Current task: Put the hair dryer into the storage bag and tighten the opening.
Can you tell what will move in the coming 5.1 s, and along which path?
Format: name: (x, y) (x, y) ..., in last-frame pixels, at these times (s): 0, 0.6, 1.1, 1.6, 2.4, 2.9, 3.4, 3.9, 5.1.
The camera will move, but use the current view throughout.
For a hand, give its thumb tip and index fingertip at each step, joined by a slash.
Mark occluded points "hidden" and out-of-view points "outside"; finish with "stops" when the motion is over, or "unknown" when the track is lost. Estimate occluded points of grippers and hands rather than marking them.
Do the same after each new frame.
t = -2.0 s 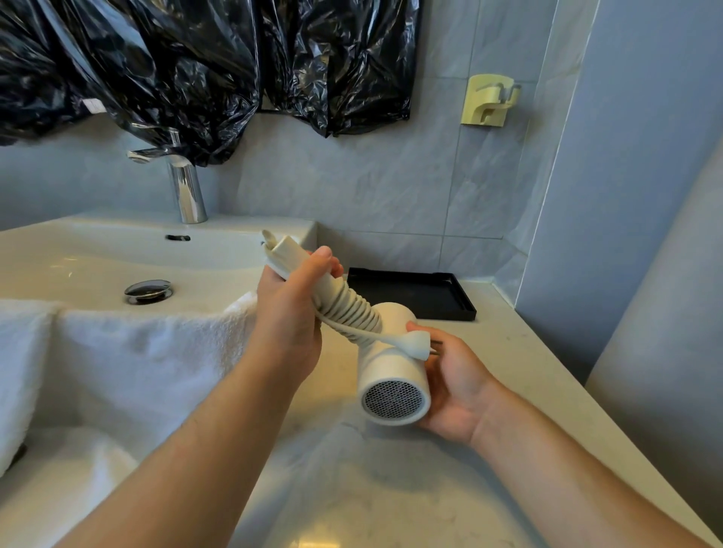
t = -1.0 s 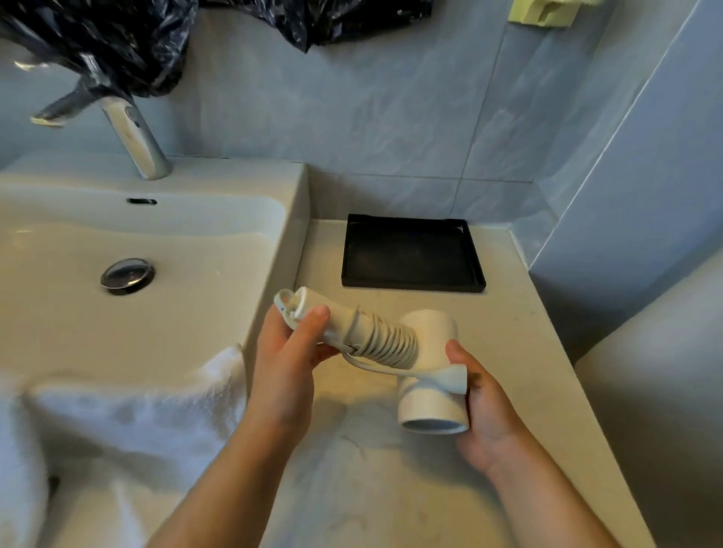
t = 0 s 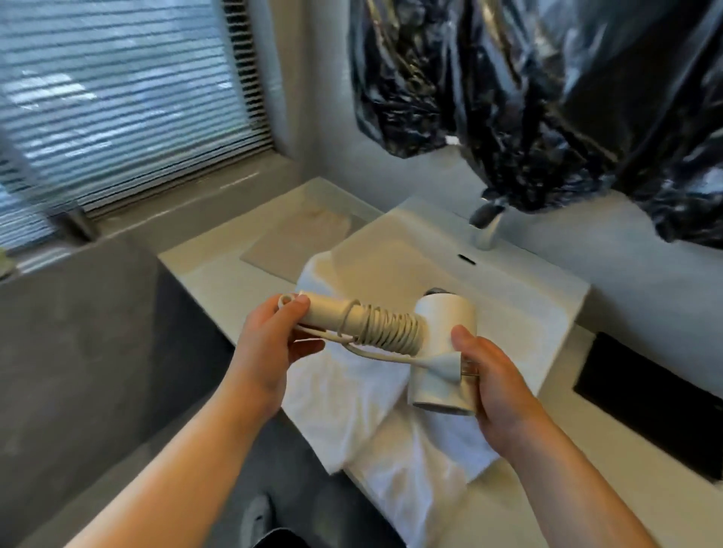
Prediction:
white hair dryer with wrapped cord: (411, 336) (247, 256) (293, 235) (313, 239) (287, 237) (304, 255) (265, 263) (259, 279) (265, 256)
beige drawstring storage bag: (296, 242) (296, 242) (296, 242) (302, 241) (259, 261) (260, 252) (284, 224) (275, 217) (276, 218)
left hand: (302, 298)/(311, 307) (175, 229)/(183, 233) (223, 199)/(239, 213) (280, 271)/(287, 268) (250, 246)/(256, 250) (291, 281)/(296, 278) (263, 252)/(263, 253) (262, 238)/(262, 235) (244, 254)/(254, 240)
right hand: (450, 331)/(439, 343) (276, 251)/(273, 264) (312, 230)/(304, 239) (328, 238)/(322, 241) (295, 234)/(295, 242) (313, 256)/(312, 254) (264, 266)/(269, 271) (256, 279)/(262, 293) (277, 262)/(284, 277)

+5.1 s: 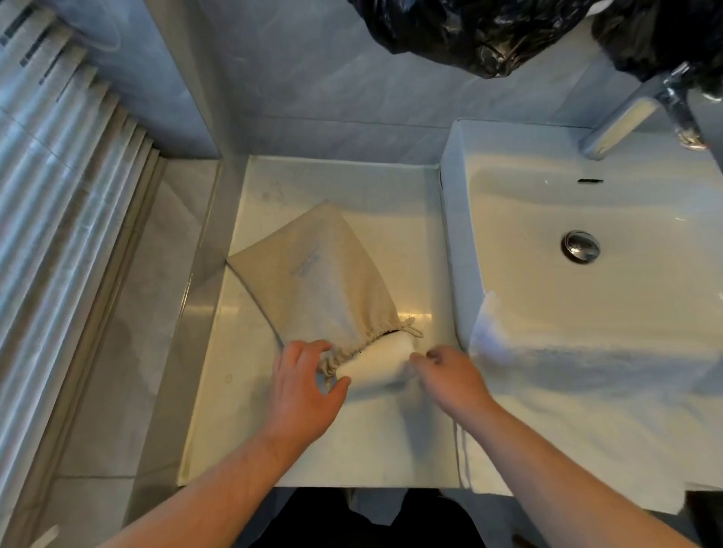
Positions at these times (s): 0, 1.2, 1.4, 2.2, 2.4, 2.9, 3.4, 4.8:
white hair dryer with wrapped cord: (373, 356) (355, 367) (357, 368) (339, 321) (340, 321) (341, 312) (342, 319) (353, 315)
beige drawstring storage bag: (320, 285) (343, 285) (343, 283) (346, 263) (359, 263) (360, 261) (358, 264) (349, 263)
left hand: (346, 379)/(329, 346) (330, 376)/(304, 360) (330, 371)/(308, 361) (320, 320)/(307, 307) (316, 310)/(313, 304) (312, 295)/(309, 297) (317, 299)/(306, 293) (302, 315)/(305, 299)
right hand: (409, 355)/(419, 360) (369, 398)/(390, 348) (365, 412)/(383, 344) (387, 320)/(390, 316) (389, 320)/(389, 304) (390, 318)/(388, 305) (391, 312)/(377, 314) (366, 323)/(393, 287)

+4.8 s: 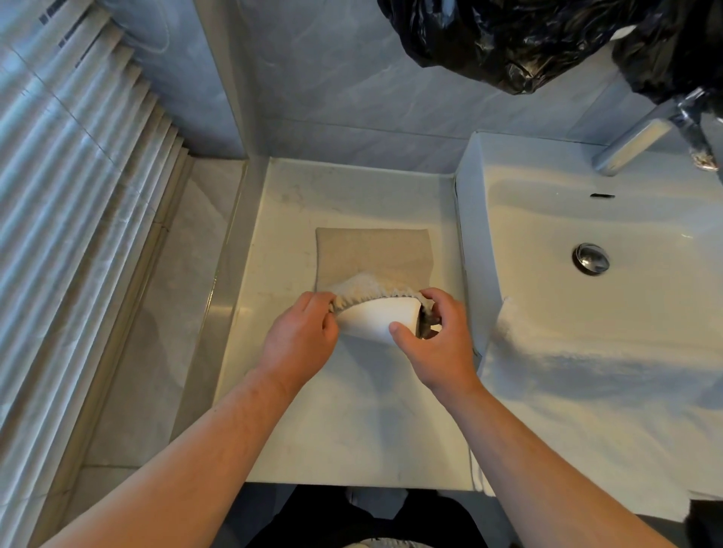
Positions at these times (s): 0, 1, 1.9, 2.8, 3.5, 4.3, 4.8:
white hair dryer with wrapped cord: (376, 316) (377, 331) hidden hidden hidden hidden hidden
beige drawstring storage bag: (373, 266) (372, 271) (375, 289) (372, 275) (368, 282) stops
left hand: (326, 315)/(329, 299) (326, 327)/(328, 325) (342, 307)/(324, 332) (363, 295)/(356, 306) (316, 345)/(317, 347) (309, 345)/(304, 346) (289, 335)/(293, 341)
right hand: (391, 324)/(417, 291) (392, 340)/(421, 338) (435, 327)/(441, 338) (395, 296)/(407, 316) (414, 348)/(416, 360) (417, 353)/(421, 371) (433, 348)/(428, 360)

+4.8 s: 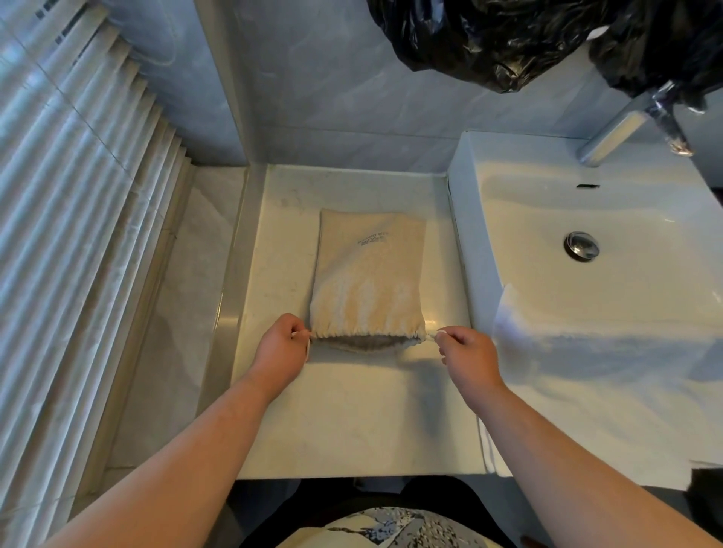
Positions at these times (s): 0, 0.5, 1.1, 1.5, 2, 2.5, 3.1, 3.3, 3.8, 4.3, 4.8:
beige drawstring storage bag: (369, 277) (370, 279) (371, 275) (370, 273) (372, 278) (360, 288) (364, 300) (361, 299) (367, 325) (405, 326) (559, 373)
left hand: (298, 333)/(303, 338) (311, 341)/(310, 332) (331, 315)/(332, 337) (296, 327)/(294, 348) (345, 299)/(333, 266) (379, 316)/(358, 313) (332, 259)/(329, 266) (324, 250)/(317, 246) (332, 275)/(334, 279) (338, 265)/(344, 262) (480, 278)/(474, 284)
right hand: (439, 337)/(435, 348) (420, 352)/(421, 333) (407, 331)/(401, 351) (440, 340)/(435, 354) (408, 338)/(414, 340) (420, 316)/(424, 322) (413, 303)/(408, 315) (402, 302)/(407, 304) (415, 313)/(420, 317) (473, 317)/(461, 310) (676, 380)/(622, 361)

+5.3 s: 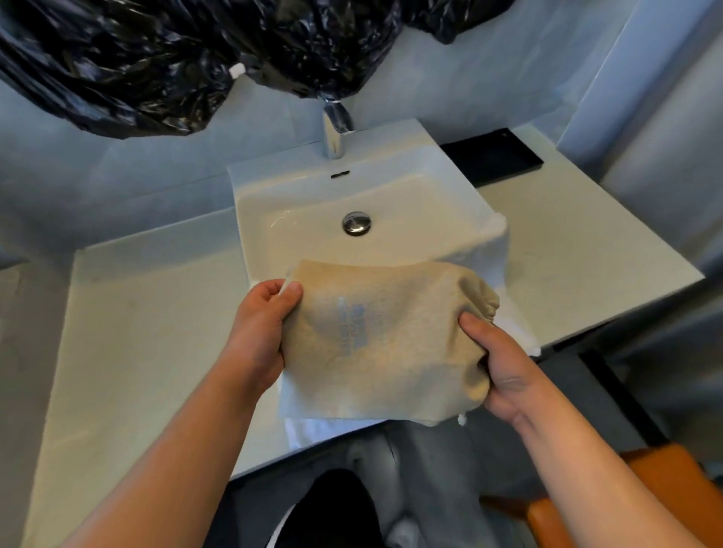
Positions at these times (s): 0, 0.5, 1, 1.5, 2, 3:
beige drawstring storage bag: (384, 341) (447, 260) (500, 224) (604, 196) (598, 160) (500, 151)
left hand: (296, 284)/(307, 291) (375, 221)/(378, 227) (430, 195)/(431, 200) (537, 166)/(537, 177) (538, 141)/(538, 149) (458, 139)/(446, 151)
right hand: (458, 317)/(438, 313) (517, 232)/(491, 241) (573, 194)/(541, 205) (656, 167)/(627, 178) (640, 133)/(618, 139) (523, 119)/(516, 128)

